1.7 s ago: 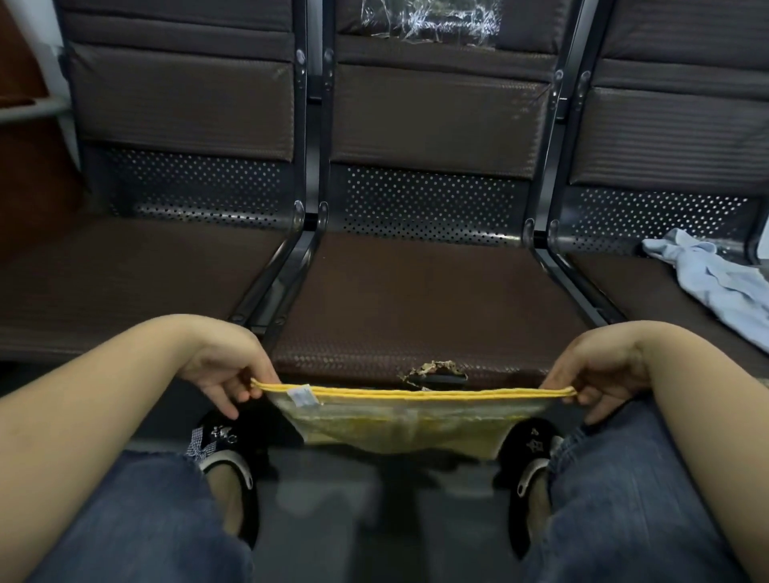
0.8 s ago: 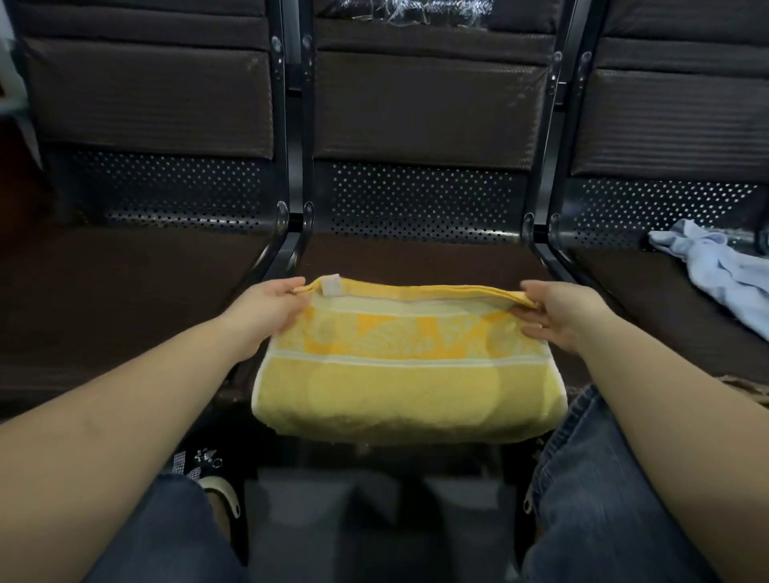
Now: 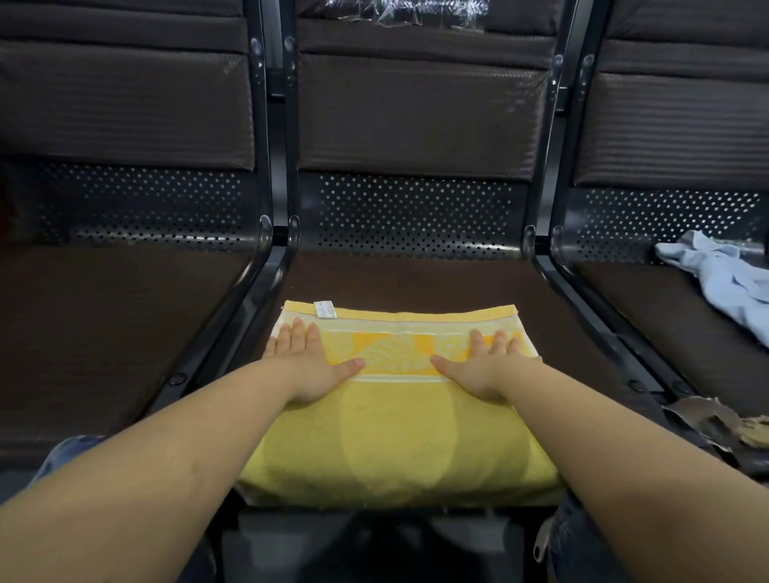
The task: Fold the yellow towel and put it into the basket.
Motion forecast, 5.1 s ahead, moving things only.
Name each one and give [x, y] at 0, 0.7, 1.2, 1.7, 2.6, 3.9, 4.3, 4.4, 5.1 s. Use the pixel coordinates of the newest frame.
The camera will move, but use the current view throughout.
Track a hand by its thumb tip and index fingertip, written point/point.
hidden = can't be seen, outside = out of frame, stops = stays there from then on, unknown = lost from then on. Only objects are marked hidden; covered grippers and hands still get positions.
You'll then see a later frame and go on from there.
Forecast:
yellow towel: [402, 409] [408, 368] [405, 352] [407, 343] [411, 345] [416, 334] [414, 334] [409, 327] [399, 371]
left hand: [362, 359]/[311, 320] [371, 291]/[333, 263] [373, 294]/[357, 270] [339, 391]/[329, 344] [363, 429]/[362, 403] [298, 381]/[291, 391] [282, 379]/[283, 387] [283, 368]/[278, 385] [204, 356]/[214, 372]
right hand: [431, 356]/[476, 326] [429, 292]/[459, 272] [406, 304]/[425, 277] [436, 378]/[469, 340] [374, 442]/[382, 408] [557, 389]/[569, 389] [570, 367]/[578, 373] [582, 346]/[585, 357] [578, 327]/[588, 344]

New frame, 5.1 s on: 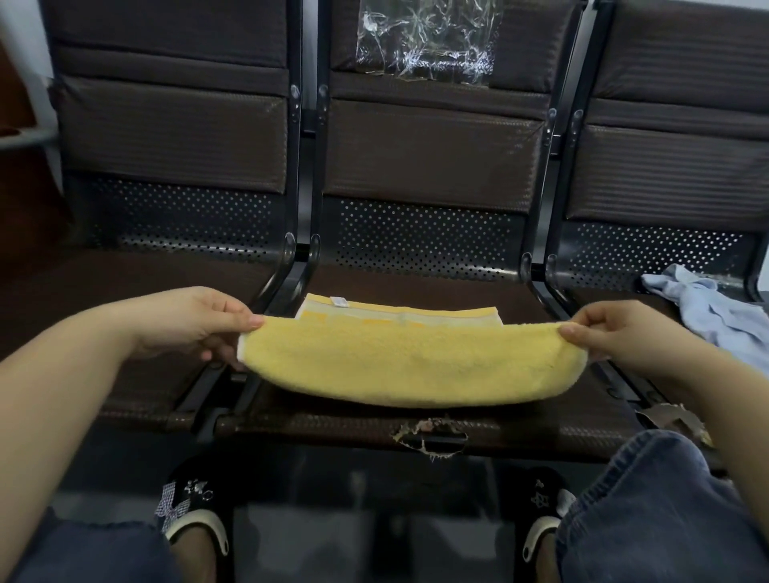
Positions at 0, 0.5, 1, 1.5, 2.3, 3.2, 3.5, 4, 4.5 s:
yellow towel: [408, 355] [409, 316] [409, 337] [406, 340] [414, 332] [396, 333] [395, 359] [407, 344] [450, 342]
left hand: [268, 326]/[262, 348] [298, 248]/[299, 253] [328, 272]/[316, 272] [372, 325]/[350, 299] [287, 360]/[296, 342] [339, 360]/[319, 369] [365, 362]/[358, 371] [355, 311]/[353, 306] [440, 266]/[437, 258]
right hand: [555, 329]/[563, 344] [526, 268]/[529, 272] [487, 286]/[496, 281] [445, 326]/[467, 311] [292, 359]/[296, 340] [339, 361]/[345, 371] [348, 372]/[367, 377] [446, 325]/[434, 322] [500, 302]/[503, 306]

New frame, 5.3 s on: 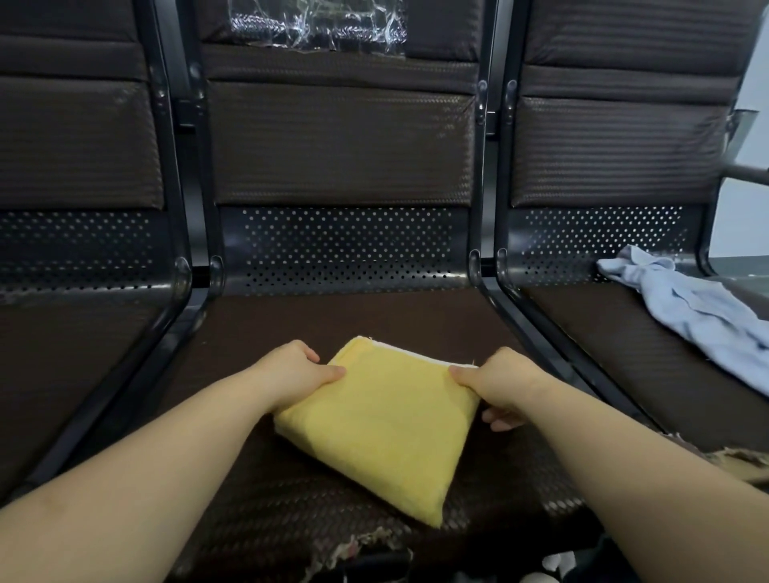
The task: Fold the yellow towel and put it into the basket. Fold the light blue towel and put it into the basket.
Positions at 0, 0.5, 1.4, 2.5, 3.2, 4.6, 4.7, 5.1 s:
yellow towel: [384, 421] [391, 425] [366, 431] [701, 453] outside outside stops
left hand: [345, 365]/[318, 355] [332, 445]/[307, 456] [286, 471]/[316, 402] outside outside outside outside outside
right hand: [449, 368]/[475, 375] [411, 400]/[449, 399] [410, 440]/[404, 380] outside unknown

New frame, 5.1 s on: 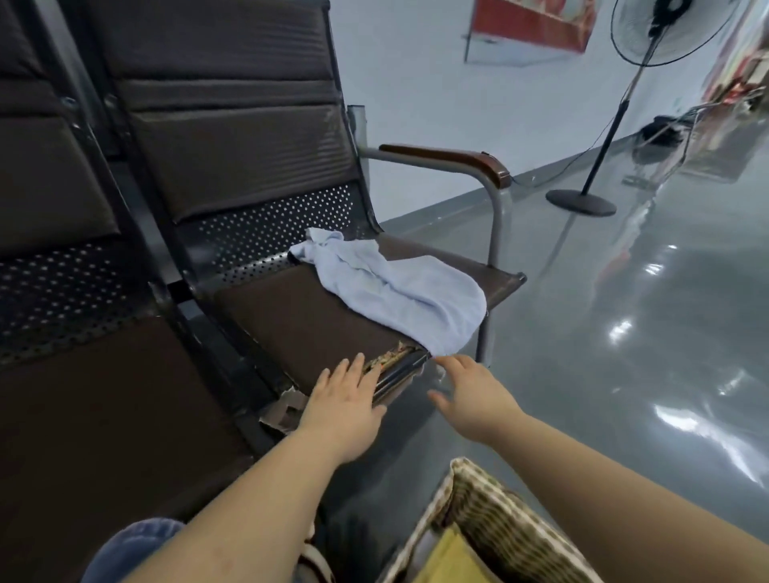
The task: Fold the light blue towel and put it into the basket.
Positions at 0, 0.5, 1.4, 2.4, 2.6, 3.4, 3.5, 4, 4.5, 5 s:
light blue towel: [399, 288] [399, 288] [223, 378] outside outside outside outside outside outside outside
left hand: [383, 397]/[376, 357] [410, 336]/[405, 321] outside outside outside outside outside outside unknown
right hand: [427, 384]/[431, 349] [418, 329]/[423, 322] outside outside outside outside outside unknown

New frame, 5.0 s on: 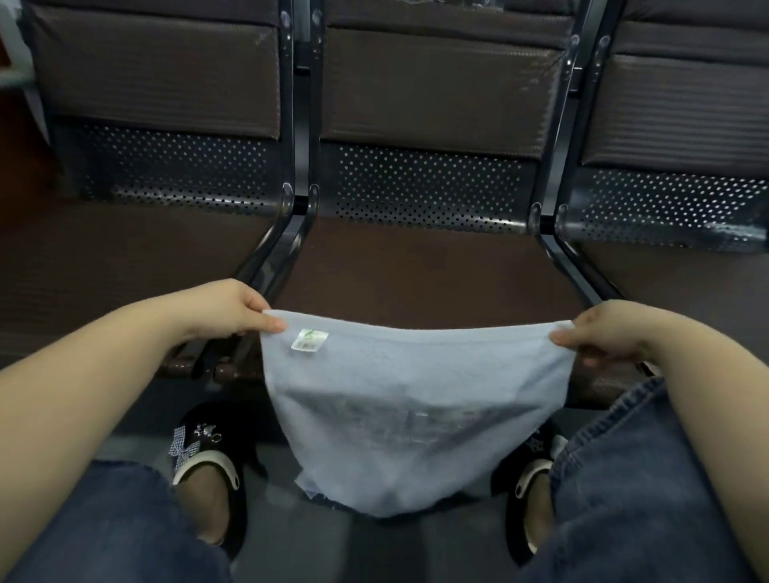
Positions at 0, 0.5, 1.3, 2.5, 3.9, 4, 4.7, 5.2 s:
light blue towel: [411, 409] [410, 379] [413, 340] [406, 351] [410, 357] [411, 353] [410, 360] [399, 345]
left hand: [292, 330]/[272, 339] [347, 307]/[315, 272] [379, 274]/[339, 244] [368, 322]/[345, 298] [280, 325]/[293, 318] [278, 310]/[282, 315] [276, 248]/[270, 272] [332, 255]/[324, 274]
right hand: [548, 336]/[574, 355] [479, 310]/[526, 295] [445, 277]/[470, 259] [433, 320]/[443, 294] [545, 346]/[538, 345] [543, 329]/[545, 334] [550, 259]/[543, 268] [478, 260]/[479, 272]

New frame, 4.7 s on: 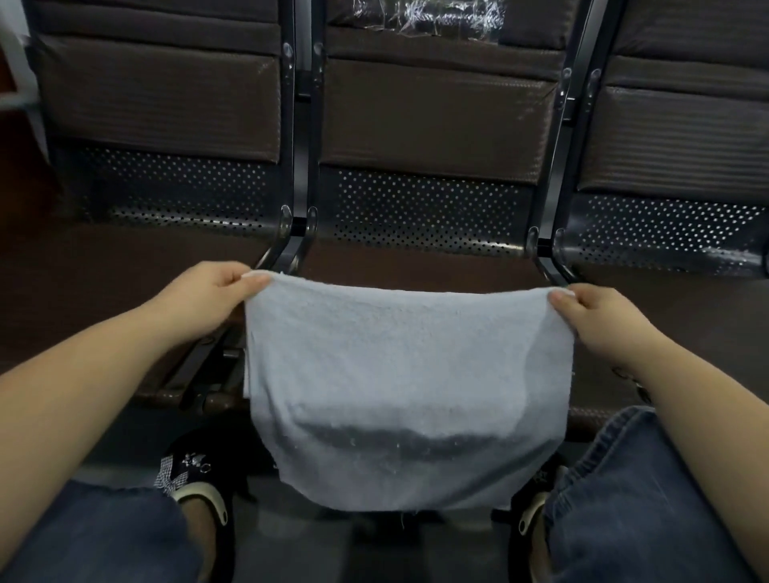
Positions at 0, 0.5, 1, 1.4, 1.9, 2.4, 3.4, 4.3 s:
light blue towel: [408, 391] [398, 372] [398, 390] [403, 457] [399, 503] [402, 414] [404, 358] [400, 332]
left hand: [272, 273]/[266, 298] [330, 279]/[321, 298] [335, 296]/[326, 318] [324, 386]/[314, 418] [250, 399]/[254, 428] [272, 320]/[255, 347] [377, 293]/[343, 262] [373, 341]/[349, 305]
right hand: [551, 286]/[544, 295] [478, 285]/[479, 297] [468, 304]/[473, 317] [495, 420]/[510, 444] [555, 429]/[554, 451] [551, 334]/[549, 355] [431, 291]/[463, 273] [420, 337]/[438, 308]

